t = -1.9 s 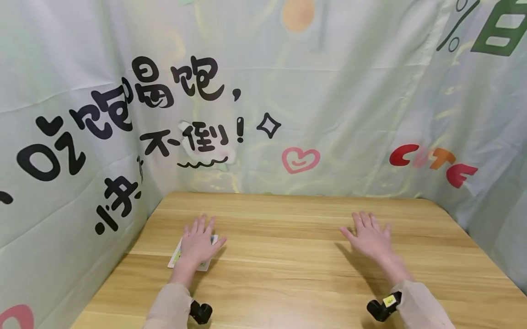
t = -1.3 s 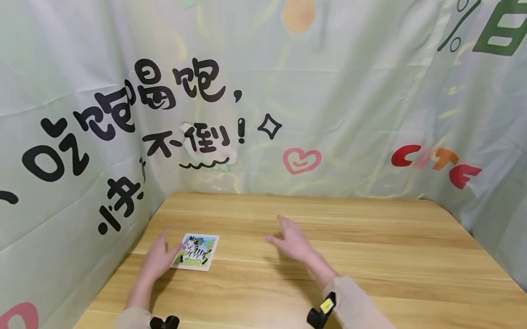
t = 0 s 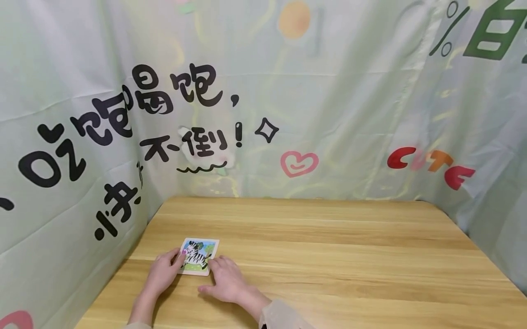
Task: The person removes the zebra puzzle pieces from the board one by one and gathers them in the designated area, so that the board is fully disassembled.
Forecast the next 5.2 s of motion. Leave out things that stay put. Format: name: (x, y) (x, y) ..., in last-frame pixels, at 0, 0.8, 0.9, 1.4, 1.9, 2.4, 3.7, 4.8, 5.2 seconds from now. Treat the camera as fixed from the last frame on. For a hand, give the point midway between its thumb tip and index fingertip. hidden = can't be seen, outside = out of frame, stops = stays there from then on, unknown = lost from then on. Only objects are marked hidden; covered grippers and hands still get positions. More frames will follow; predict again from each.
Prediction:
square zebra puzzle board: (197, 257) (229, 253) (234, 252) (252, 253) (270, 256) (288, 261) (298, 269) stops
blue zebra-head puzzle piece: (191, 246) (219, 243) (224, 242) (241, 242) (260, 245) (276, 250) (284, 257) stops
striped mane and tree puzzle piece: (200, 247) (229, 243) (234, 242) (251, 242) (270, 245) (286, 250) (296, 257) hidden hidden
sky and green foliage puzzle piece: (209, 249) (239, 243) (243, 242) (262, 243) (281, 246) (297, 252) (307, 259) hidden hidden
pink zebra-muzzle puzzle piece: (187, 254) (218, 251) (222, 250) (240, 251) (258, 254) (275, 259) (284, 266) stops
left hand: (185, 253) (218, 253) (222, 254) (241, 255) (261, 259) (277, 265) (286, 274) (303, 294) unknown
right hand: (207, 276) (244, 265) (249, 264) (270, 264) unknown

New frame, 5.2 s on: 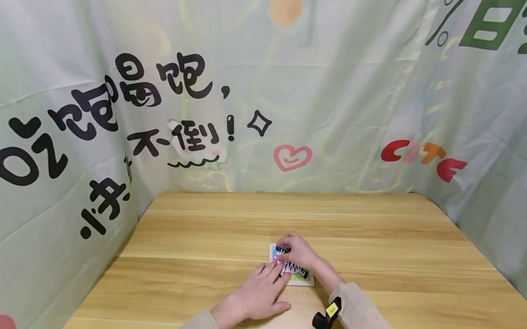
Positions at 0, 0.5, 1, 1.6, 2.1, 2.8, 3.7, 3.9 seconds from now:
blue zebra-head puzzle piece: (278, 251) (278, 251) (278, 251) (278, 252) (278, 251) (282, 247) (333, 246) (337, 247)
right hand: (281, 254) (282, 254) (282, 256) (282, 255) (282, 254) (287, 246) (338, 244) (342, 246)

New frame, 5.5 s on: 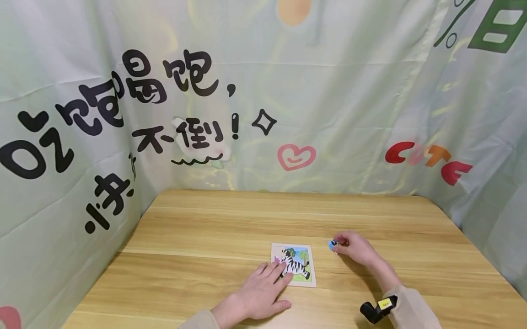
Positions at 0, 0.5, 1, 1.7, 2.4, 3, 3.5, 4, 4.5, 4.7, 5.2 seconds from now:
right hand: (338, 248) (333, 238) (300, 249) (295, 255) (296, 255) (296, 254) (295, 253) stops

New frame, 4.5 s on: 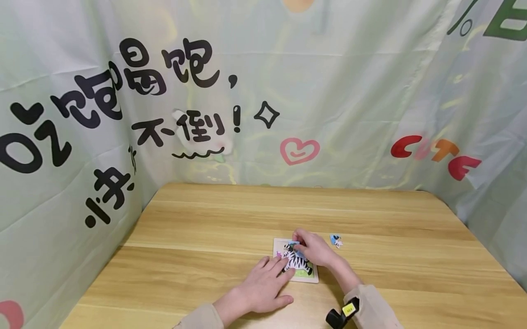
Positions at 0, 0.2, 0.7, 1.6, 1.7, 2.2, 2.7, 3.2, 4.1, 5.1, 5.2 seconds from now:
striped mane and tree puzzle piece: (292, 246) (292, 246) (293, 246) (300, 243) (305, 241) (341, 235) (354, 241) (352, 241) hidden (354, 241) (354, 241)
right hand: (299, 246) (299, 246) (299, 245) (307, 242) (312, 241) (348, 234) (363, 241) (359, 242) (344, 233) (311, 252) (311, 252)

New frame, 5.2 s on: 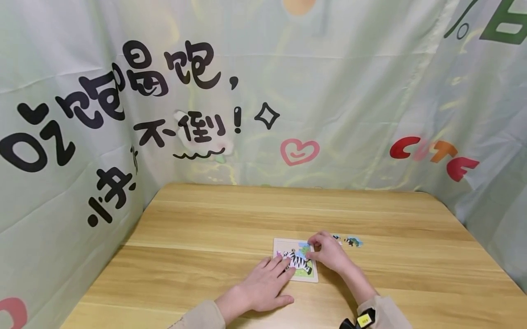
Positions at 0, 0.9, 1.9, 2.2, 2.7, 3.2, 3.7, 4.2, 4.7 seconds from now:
sky and green foliage puzzle piece: (306, 249) (306, 249) (306, 246) (305, 246) (306, 246) (310, 244) (333, 238) (368, 239) (373, 243)
right hand: (311, 251) (310, 251) (310, 249) (309, 250) (310, 248) (315, 245) (338, 238) (373, 237) (381, 242)

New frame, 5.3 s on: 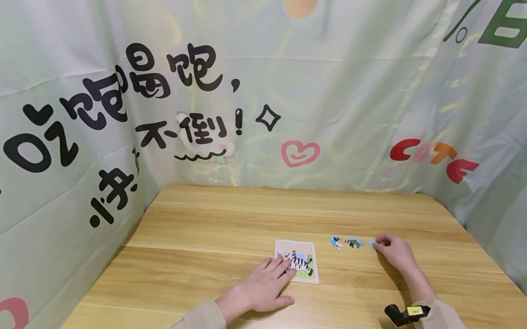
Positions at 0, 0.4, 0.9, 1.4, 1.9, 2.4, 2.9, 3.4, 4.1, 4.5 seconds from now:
right hand: (383, 245) (382, 244) (383, 246) (384, 243) (366, 232) (312, 243) (289, 259) (291, 261) (292, 260) (293, 256)

